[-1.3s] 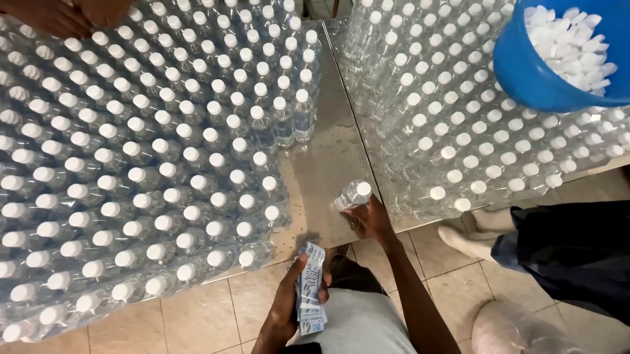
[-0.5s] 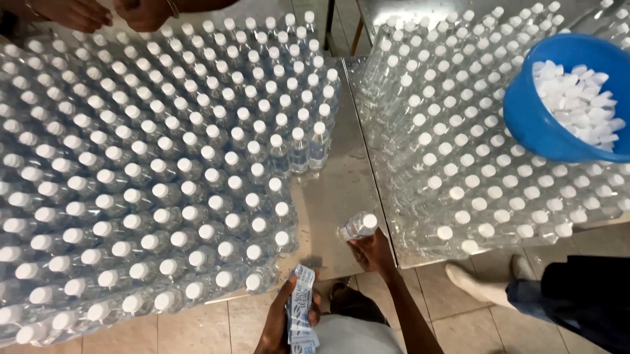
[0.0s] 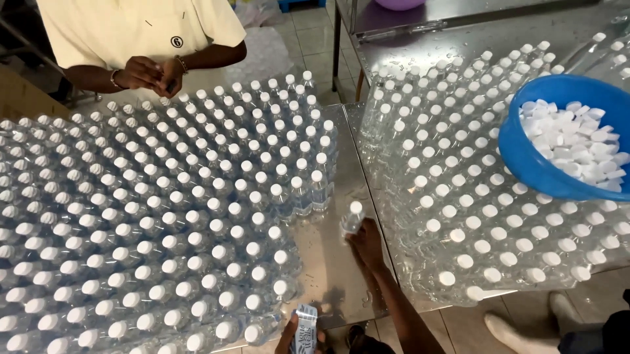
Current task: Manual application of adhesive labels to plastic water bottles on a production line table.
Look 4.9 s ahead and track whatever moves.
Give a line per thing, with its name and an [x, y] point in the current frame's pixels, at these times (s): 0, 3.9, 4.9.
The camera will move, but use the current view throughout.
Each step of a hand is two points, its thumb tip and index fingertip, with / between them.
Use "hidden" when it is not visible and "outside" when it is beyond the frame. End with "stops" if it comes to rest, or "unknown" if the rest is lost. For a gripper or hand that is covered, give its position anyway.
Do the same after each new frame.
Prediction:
clear water bottle with white cap: [352, 219] [329, 187] [329, 187]
left hand: [294, 315]/[320, 310] [297, 316]/[319, 329] [309, 303]/[340, 303]
right hand: [348, 235]/[353, 223] [306, 333]/[302, 312] [364, 260]/[358, 252]

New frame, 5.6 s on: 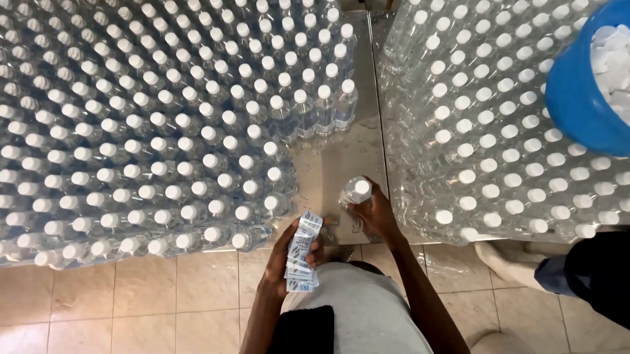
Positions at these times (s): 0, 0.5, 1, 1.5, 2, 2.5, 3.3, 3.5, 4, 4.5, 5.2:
stack of blue and white labels: [303, 253] [293, 255] [269, 273] [286, 263] [282, 272] [303, 266] [330, 258] [323, 251] [315, 251] [311, 260] [293, 272]
clear water bottle with white cap: [355, 192] [356, 189] [285, 135] [280, 139] stops
clear water bottle with white cap: hidden hidden hidden [435, 206] [386, 205] [354, 189] [356, 186] [356, 186] [358, 184] [359, 190] [335, 166]
blue and white label sleeve: hidden hidden hidden hidden hidden hidden [369, 214] [362, 182] [359, 184] [356, 192] [333, 170]
left hand: [299, 222]/[326, 223] [283, 225]/[315, 220] [257, 242]/[292, 232] [285, 231]/[317, 231] [282, 240]/[313, 243] [303, 230]/[332, 243] [331, 228]/[361, 233] [321, 220]/[351, 222] [309, 221]/[337, 221] [303, 231]/[330, 231] [281, 244]/[310, 238]
right hand: [349, 205]/[363, 177] [344, 205]/[358, 192] [293, 161]/[298, 129] [421, 212]/[440, 195] [399, 215]/[400, 192] [358, 201]/[361, 169] [378, 199]/[377, 191] [371, 175]/[369, 169] [359, 200]/[373, 167] [354, 204]/[367, 181] [332, 178]/[340, 161]

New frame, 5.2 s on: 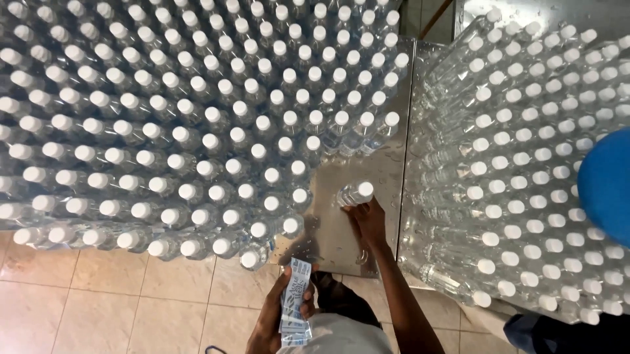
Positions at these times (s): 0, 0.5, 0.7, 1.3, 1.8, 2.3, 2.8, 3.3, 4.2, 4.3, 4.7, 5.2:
stack of blue and white labels: [296, 302] [304, 302] [314, 299] [327, 307] [346, 314] [352, 335] [323, 320] [320, 314] [298, 313] [299, 314] [299, 312] [296, 308]
clear water bottle with white cap: [355, 195] [335, 158] stops
clear water bottle with white cap: hidden hidden hidden [387, 226] [376, 231] [376, 231] [376, 231] [380, 230] [377, 232] [377, 233] [377, 229] [353, 157]
blue and white label sleeve: hidden hidden hidden hidden hidden [404, 287] [391, 240] [383, 230] [370, 230] [368, 230] [367, 226] hidden
left hand: [290, 270]/[319, 268] [303, 268]/[330, 269] [316, 266]/[341, 270] [330, 273]/[357, 278] [354, 282]/[365, 295] [369, 300]/[392, 312] [331, 285]/[357, 287] [327, 278]/[350, 283] [297, 278]/[321, 278] [298, 279]/[321, 278] [296, 277]/[320, 275] [292, 275]/[317, 269]
right hand: [348, 206]/[358, 189] [362, 195]/[381, 176] [451, 199]/[476, 185] [383, 232]/[390, 219] [362, 295]/[372, 238] [406, 277]/[412, 266] [398, 238]/[403, 229] [376, 245]/[396, 224] [364, 243]/[390, 222] [361, 243]/[386, 227] [359, 240]/[379, 232] [344, 175]/[368, 156]

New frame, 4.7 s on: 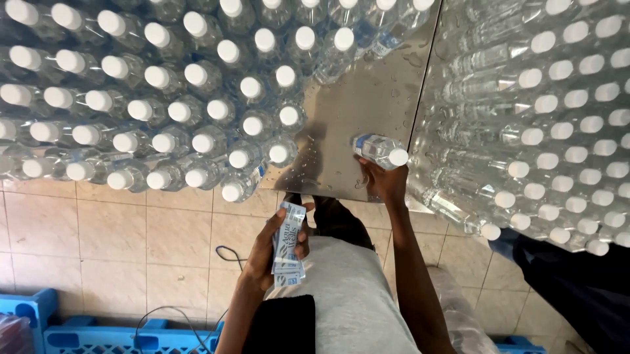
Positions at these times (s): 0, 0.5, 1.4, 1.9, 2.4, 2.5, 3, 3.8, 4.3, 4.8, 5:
stack of blue and white labels: [288, 244] [285, 242] [314, 221] [329, 223] [343, 238] [342, 239] [326, 216] [316, 221] [304, 222] [300, 230] [306, 229]
clear water bottle with white cap: [381, 150] [357, 58] stops
clear water bottle with white cap: hidden hidden [385, 141] [371, 159] [380, 166] [380, 166] [380, 166] [368, 145] [369, 139] [385, 53] [387, 56]
blue and white label sleeve: hidden hidden hidden hidden hidden hidden [384, 186] [367, 141] [363, 137] [375, 64] hidden
left hand: [284, 210]/[312, 205] [279, 210]/[309, 201] [320, 185]/[351, 191] [340, 189]/[369, 199] [367, 205]/[372, 224] [368, 203]/[366, 221] [333, 177]/[358, 182] [319, 186]/[344, 187] [300, 188]/[327, 185] [291, 196]/[318, 190] [298, 193]/[322, 191]
right hand: [359, 163]/[382, 153] [345, 84]/[378, 57] [383, 132]/[395, 118] [373, 161]/[385, 130] [364, 211]/[374, 199] [362, 206]/[372, 197] [407, 179]/[410, 174] [355, 157]/[390, 121] [354, 151]/[376, 119] [367, 79]/[385, 55] [368, 112]/[404, 82]

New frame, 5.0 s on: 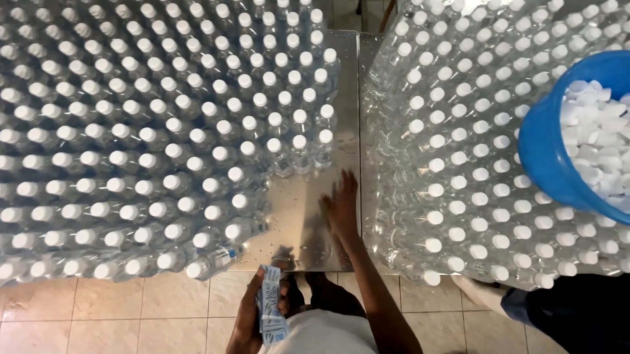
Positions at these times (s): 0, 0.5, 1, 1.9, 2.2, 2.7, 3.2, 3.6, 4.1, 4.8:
stack of blue and white labels: [272, 305] [291, 301] [275, 319] [303, 334] [296, 315] [289, 318] [286, 326] [272, 333] [248, 340] [277, 316]
clear water bottle with white cap: [413, 269] [413, 270] [336, 243] [328, 242] [328, 242] [332, 238] [330, 236] [334, 233] [287, 194] [266, 189]
blue and white label sleeve: hidden hidden hidden [323, 304] [341, 259] [335, 230] [331, 232] [332, 230] [293, 196] hidden
left hand: [261, 271]/[285, 267] [289, 267]/[311, 268] [275, 284]/[304, 285] [309, 298]/[330, 312] [292, 280]/[325, 280] [281, 285]/[307, 283] [277, 294]/[303, 291] [257, 303]/[287, 294] [234, 308]/[264, 298] [273, 283]/[303, 281]
right hand: [322, 196]/[344, 170] [414, 281]/[425, 268] [337, 243]/[347, 236] [330, 292]/[336, 287] [341, 247]/[339, 236] [334, 253]/[345, 221] [329, 245]/[345, 213] [326, 243]/[336, 227] [281, 207]/[290, 197] [418, 244]/[439, 237]

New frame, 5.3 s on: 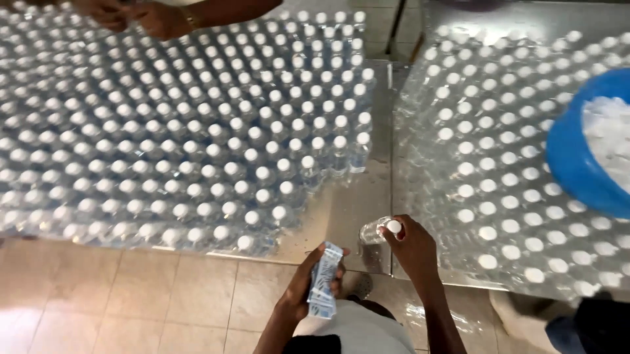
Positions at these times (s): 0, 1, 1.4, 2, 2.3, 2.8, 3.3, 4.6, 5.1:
stack of blue and white labels: [325, 281] [347, 295] [329, 280] [325, 288] [320, 290] [312, 296] [297, 300] [262, 321] [273, 310]
clear water bottle with white cap: [379, 231] [358, 226] [358, 226] [360, 224] [360, 226] [364, 226] [344, 188] [347, 165] [337, 169]
blue and white label sleeve: hidden [365, 262] [362, 223] [362, 220] [359, 226] [360, 228] [341, 194] hidden hidden
left hand: [323, 247]/[349, 253] [356, 256]/[378, 263] [328, 246]/[352, 250] [322, 255]/[344, 257] [315, 258]/[339, 259] [305, 265]/[329, 264] [285, 268]/[310, 266] [245, 290]/[272, 283] [259, 279]/[286, 273]
right hand: [382, 229]/[391, 224] [374, 244]/[375, 238] [375, 216]/[373, 207] [360, 236]/[372, 216] [358, 238]/[374, 208] [356, 240]/[363, 233] [337, 205]/[348, 192] [334, 190]/[342, 174] [330, 187]/[340, 173]

